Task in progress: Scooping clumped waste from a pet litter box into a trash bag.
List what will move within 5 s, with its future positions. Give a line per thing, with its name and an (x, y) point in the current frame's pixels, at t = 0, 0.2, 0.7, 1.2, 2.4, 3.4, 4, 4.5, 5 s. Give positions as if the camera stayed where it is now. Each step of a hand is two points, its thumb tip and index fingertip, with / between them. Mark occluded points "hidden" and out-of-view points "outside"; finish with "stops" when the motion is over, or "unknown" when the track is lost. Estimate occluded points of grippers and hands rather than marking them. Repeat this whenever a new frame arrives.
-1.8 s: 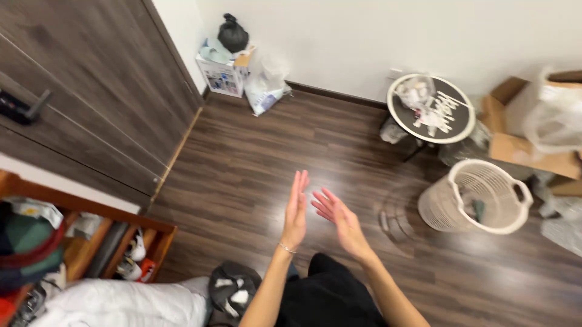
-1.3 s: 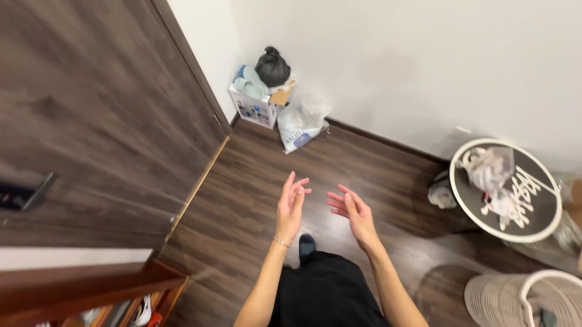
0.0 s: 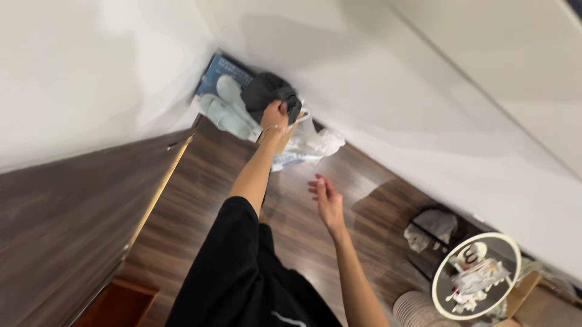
black trash bag: (268, 94) (297, 113) outside outside outside outside outside outside outside
left hand: (285, 103)/(282, 102) (315, 134)/(316, 130) outside outside outside outside outside outside outside
right hand: (321, 179)/(316, 173) (350, 212)/(344, 202) outside outside outside outside outside outside outside

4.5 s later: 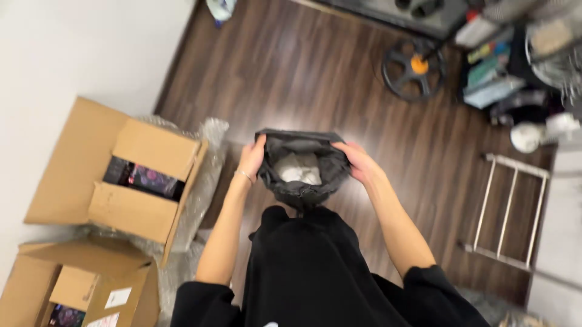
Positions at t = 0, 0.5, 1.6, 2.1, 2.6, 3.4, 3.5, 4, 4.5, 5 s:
black trash bag: (301, 168) (286, 6) outside outside outside outside outside outside outside outside
left hand: (261, 131)/(267, 138) outside outside outside outside outside outside outside outside outside
right hand: (333, 142)/(327, 143) outside outside outside outside outside outside outside outside outside

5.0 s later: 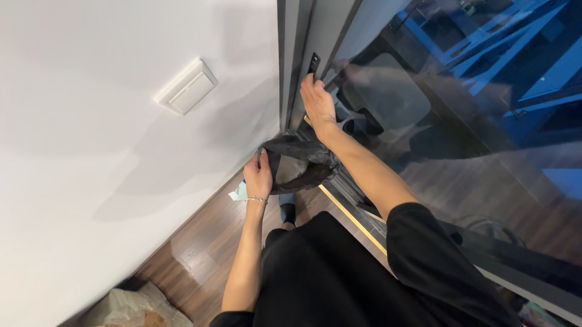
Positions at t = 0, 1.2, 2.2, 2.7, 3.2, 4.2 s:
black trash bag: (298, 164) (316, 170) (323, 173) (342, 157) (337, 134) (316, 137)
sliding glass door with black latch: (450, 123) (516, 181) (517, 269) (479, 264) (479, 264) hidden
black honeycomb litter mat: hidden (335, 129) (335, 129) (335, 129) (335, 129) (343, 139)
left hand: (263, 149)/(267, 160) (298, 140)/(298, 149) (324, 139)/(318, 152) (353, 114)/(348, 121) (360, 97)/(355, 106) (331, 100)/(324, 107)
right hand: (311, 108)/(310, 81) (356, 171)/(370, 157) (390, 198)/(414, 188) (362, 190)/(382, 186) (387, 144)/(390, 149) (364, 154)/(364, 159)

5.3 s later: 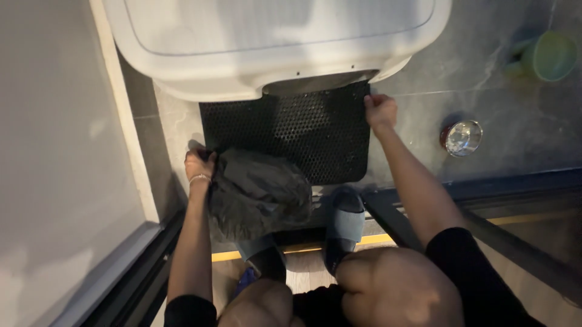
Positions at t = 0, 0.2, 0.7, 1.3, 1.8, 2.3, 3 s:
black trash bag: (257, 193) (259, 193) (267, 194) (258, 176) stops
black honeycomb litter mat: (296, 134) (294, 133) (310, 133) stops
left hand: (214, 154)/(201, 152) (213, 150)/(202, 147) (257, 161)/(249, 155) outside outside outside outside
right hand: (367, 97)/(372, 100) (368, 96)/(372, 98) (392, 69)/(387, 69) outside outside outside outside

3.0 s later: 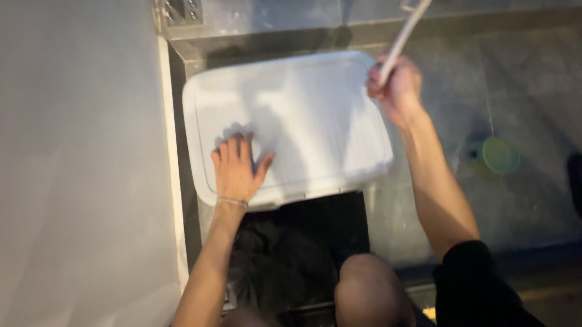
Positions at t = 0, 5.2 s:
white litter box lid: (286, 127) (189, 168)
left hand: (272, 155)/(249, 133) (247, 203)/(238, 193)
right hand: (389, 59)/(384, 59) (218, 147)/(230, 146)

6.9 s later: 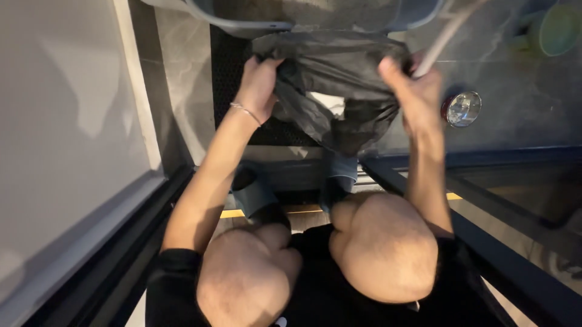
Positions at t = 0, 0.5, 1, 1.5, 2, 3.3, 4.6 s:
black trash bag: (335, 94) (335, 99) (325, 97) (319, 101) (326, 84) (345, 89) (345, 65)
white slotted litter scoop: (450, 29) (459, 4) (473, 6) (437, 43) (500, 52) outside outside
left hand: (282, 57)/(287, 52) (308, 71)/(302, 79) (277, 45)/(294, 55) (289, 76)/(260, 70) (282, 128)/(253, 63) (298, 57)/(298, 47) (289, 61)/(287, 23)
right hand: (392, 60)/(410, 60) (389, 65)/(383, 65) (384, 53)/(398, 71) (357, 108)/(384, 101) (391, 95)/(415, 90) (427, 17)/(437, 7) outside

